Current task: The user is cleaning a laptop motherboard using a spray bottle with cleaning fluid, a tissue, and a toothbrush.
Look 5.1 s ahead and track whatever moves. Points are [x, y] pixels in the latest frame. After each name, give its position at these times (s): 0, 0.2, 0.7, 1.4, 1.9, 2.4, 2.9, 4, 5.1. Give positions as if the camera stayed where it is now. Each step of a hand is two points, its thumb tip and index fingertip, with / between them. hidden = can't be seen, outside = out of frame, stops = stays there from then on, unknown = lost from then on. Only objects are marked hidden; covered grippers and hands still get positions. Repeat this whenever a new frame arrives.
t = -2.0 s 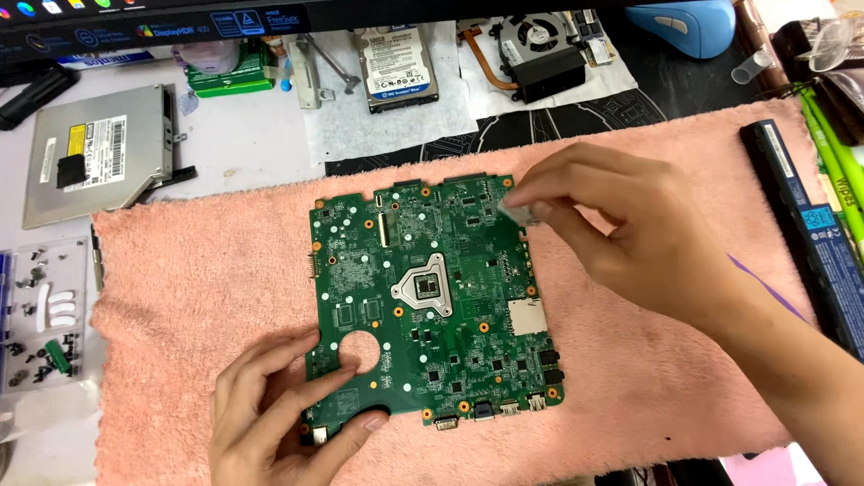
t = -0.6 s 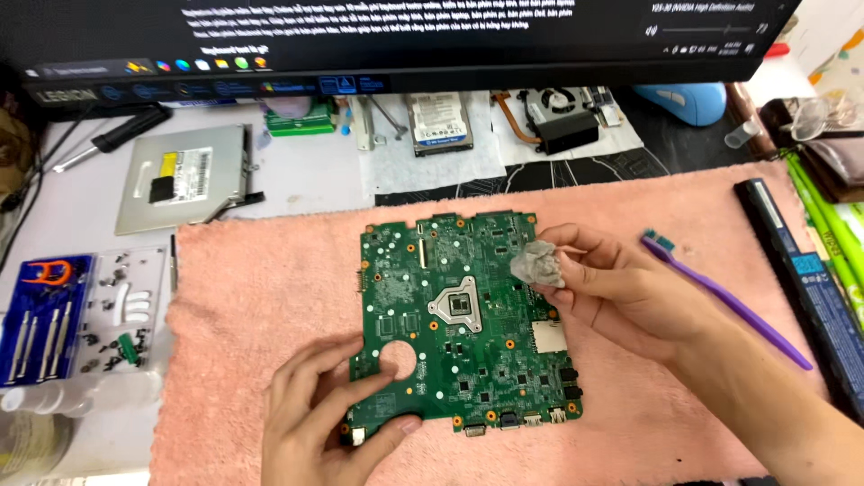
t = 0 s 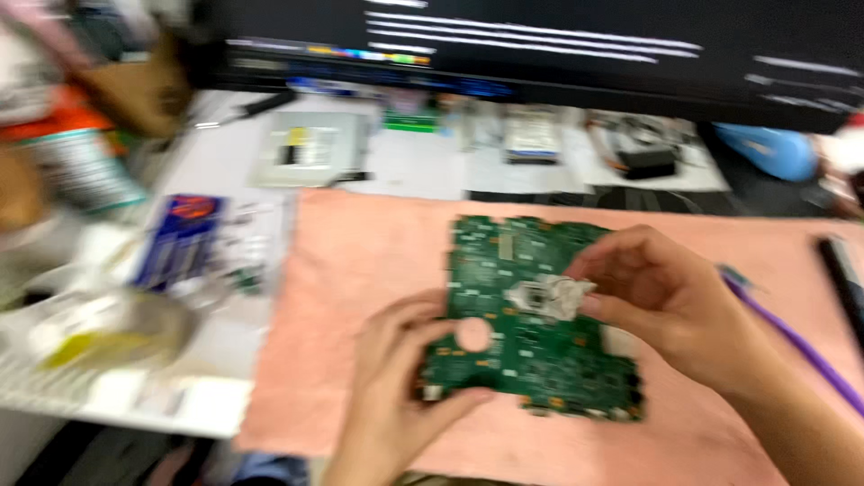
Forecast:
crumpled tissue: [556, 297] [364, 283] hidden hidden hidden hidden hidden hidden hidden
small clear spray bottle: [205, 328] [205, 328] hidden hidden hidden [193, 314] [484, 387] [679, 314] [257, 373]
left hand: [493, 395]/[457, 327] [461, 375]/[444, 358] [466, 408]/[468, 360] [398, 338]/[384, 311] [258, 326]/[253, 329] [208, 288]/[134, 257] [432, 339]/[439, 273] [561, 192]/[599, 207] [296, 395]/[287, 351]
right hand: [588, 307]/[588, 263] [387, 293]/[375, 259] [31, 304]/[47, 307] [699, 301]/[696, 283] [762, 339]/[761, 330] [570, 336]/[578, 313] [465, 416]/[474, 318] [666, 346]/[648, 282] [263, 395]/[268, 289]

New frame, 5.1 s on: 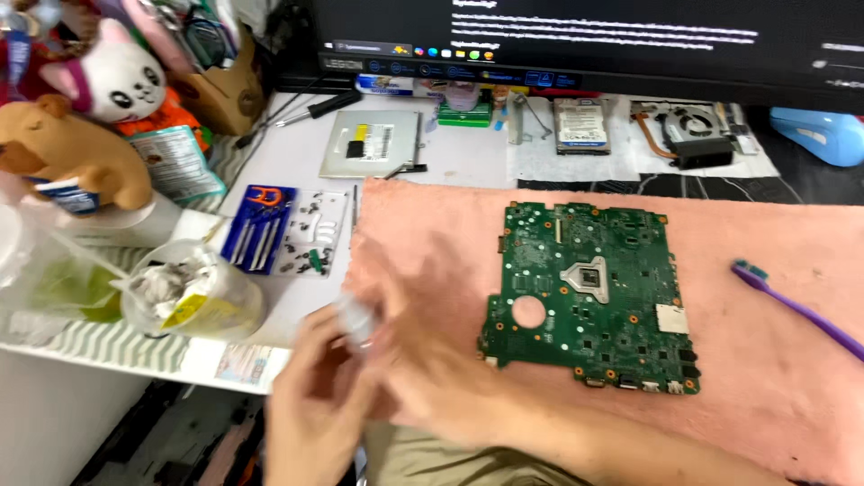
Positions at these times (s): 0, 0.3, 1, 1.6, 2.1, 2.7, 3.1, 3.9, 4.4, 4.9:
small clear spray bottle: [358, 325] [255, 313] [273, 298] stops
purple toothbrush: [803, 311] [803, 311] [742, 239] [552, 211] [557, 182] [551, 236] [552, 187] [575, 218] [569, 185] [557, 235]
left hand: [380, 354]/[370, 316] [277, 321]/[246, 298] [429, 418]/[398, 367] [531, 361]/[480, 285] [532, 361]/[482, 297] [528, 363]/[475, 288] [530, 359]/[475, 270] [532, 366]/[473, 293] stops
right hand: [369, 341]/[362, 254] [566, 329]/[554, 314] [762, 268]/[748, 254] [581, 232]/[571, 228] [588, 210]/[579, 210] [580, 261]/[572, 261] [575, 217]/[569, 218] [605, 248]/[593, 244] [591, 211]/[583, 208] [592, 247]/[583, 252]

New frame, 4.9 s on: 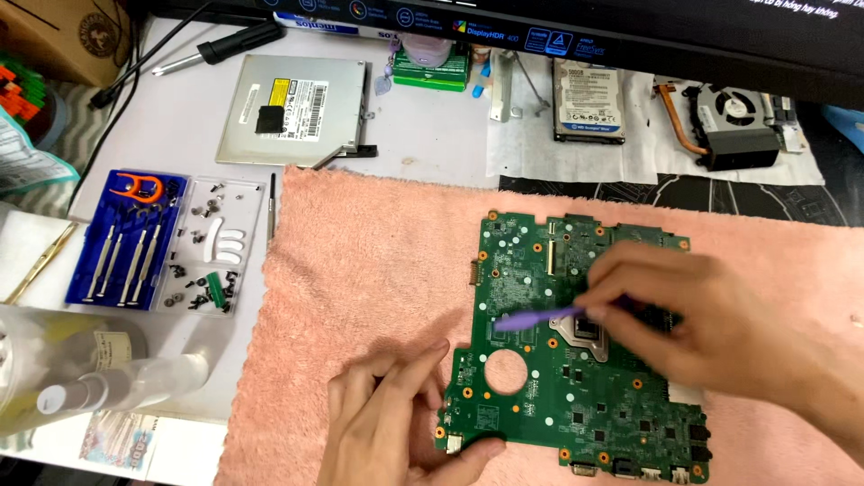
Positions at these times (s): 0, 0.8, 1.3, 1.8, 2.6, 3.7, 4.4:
purple toothbrush: [560, 313] [534, 249] [519, 374] [501, 445] [536, 432] [605, 282] [622, 255]
left hand: [501, 447]/[442, 343] [500, 449]/[437, 349] [501, 451]/[440, 344] [500, 456]/[440, 343] [504, 461]/[459, 349] [505, 456]/[466, 349] [504, 454]/[464, 341]
right hand: [598, 296]/[584, 300] [560, 256]/[549, 252] [560, 364]/[547, 361] [544, 426]/[526, 433] [573, 422]/[559, 420] [633, 305]/[625, 297] [640, 250]/[631, 243]

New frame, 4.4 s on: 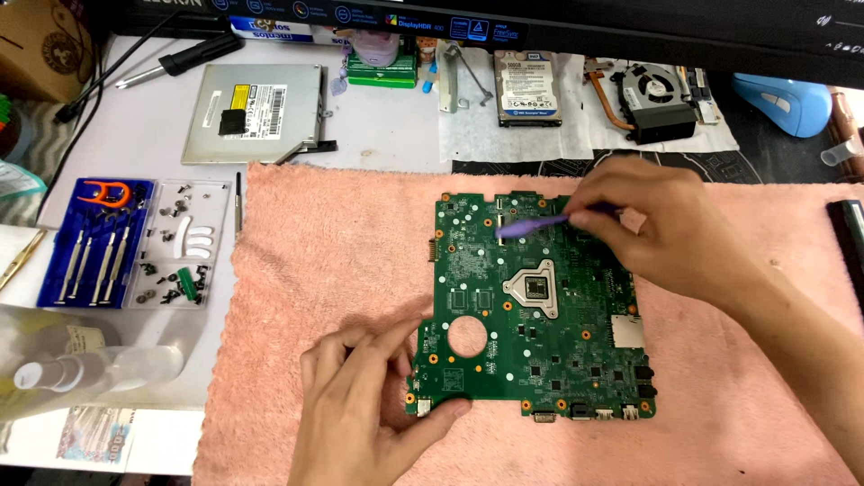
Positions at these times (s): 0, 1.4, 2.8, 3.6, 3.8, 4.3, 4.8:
purple toothbrush: [560, 219] [561, 224] [587, 341] [568, 240] [570, 252] [577, 223] [572, 191]
right hand: [575, 212]/[567, 207] [570, 236]/[558, 227] [602, 366]/[600, 369] [585, 231]/[579, 219] [587, 235]/[581, 228] [589, 216]/[580, 207] [582, 201]/[577, 198]

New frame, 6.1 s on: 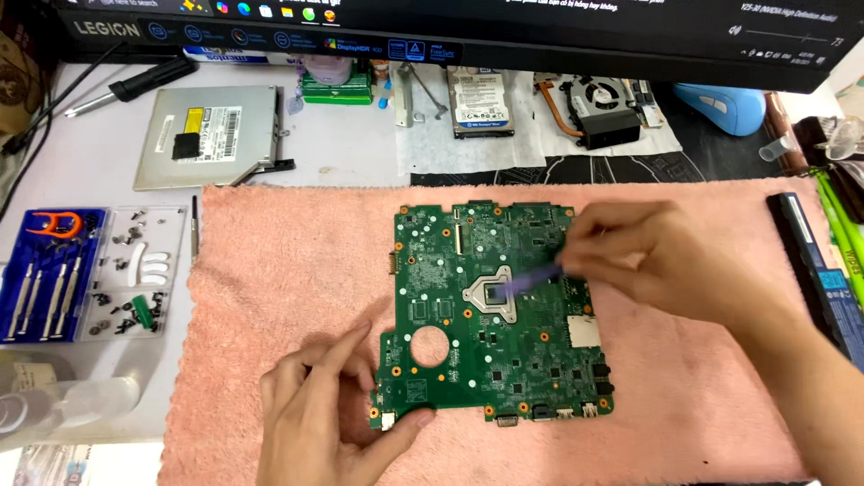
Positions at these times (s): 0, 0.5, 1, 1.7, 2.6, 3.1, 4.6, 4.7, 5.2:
purple toothbrush: [551, 273] [549, 279] [546, 352] [565, 208] [574, 254] [581, 328] [578, 230] [575, 289] [588, 269]
left hand: [429, 416]/[365, 312] [427, 417]/[368, 314] [429, 418]/[381, 319] [427, 413]/[377, 326] stops
right hand: [569, 267]/[554, 258] [565, 296]/[558, 291] [565, 348]/[560, 347] [578, 219]/[573, 216] [592, 277]/[586, 279] [606, 336]/[599, 337] [589, 246]/[582, 245] [592, 276]/[587, 276] [609, 276]/[598, 272]

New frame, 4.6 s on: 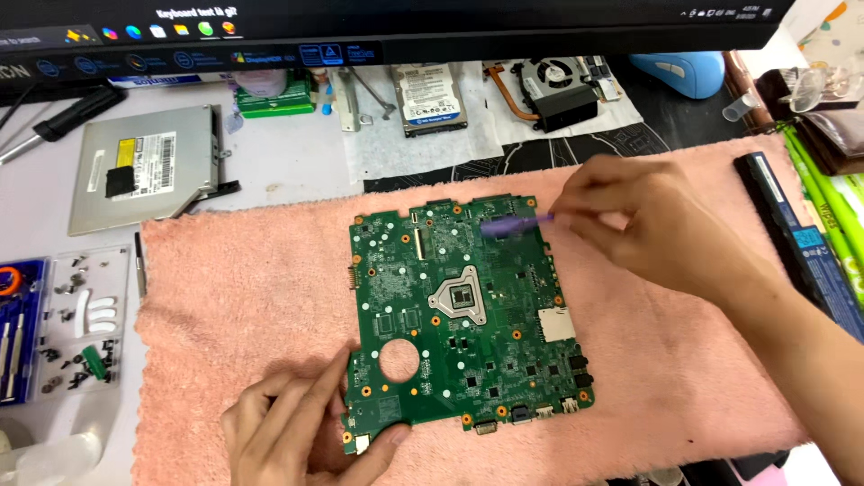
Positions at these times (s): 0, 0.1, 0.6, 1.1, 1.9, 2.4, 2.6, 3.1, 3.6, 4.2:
purple toothbrush: [543, 219] [547, 280] [557, 258] [564, 267] [584, 361] [573, 197] [575, 215] [583, 246] [587, 296] [603, 283]
right hand: [556, 235]/[549, 234] [563, 265]/[558, 265] [579, 264]/[568, 260] [588, 277]/[580, 282] [618, 333]/[607, 338] [593, 210]/[579, 207] [596, 219]/[583, 220] [606, 255]/[593, 251] [617, 283]/[595, 287] [632, 270]/[614, 269]

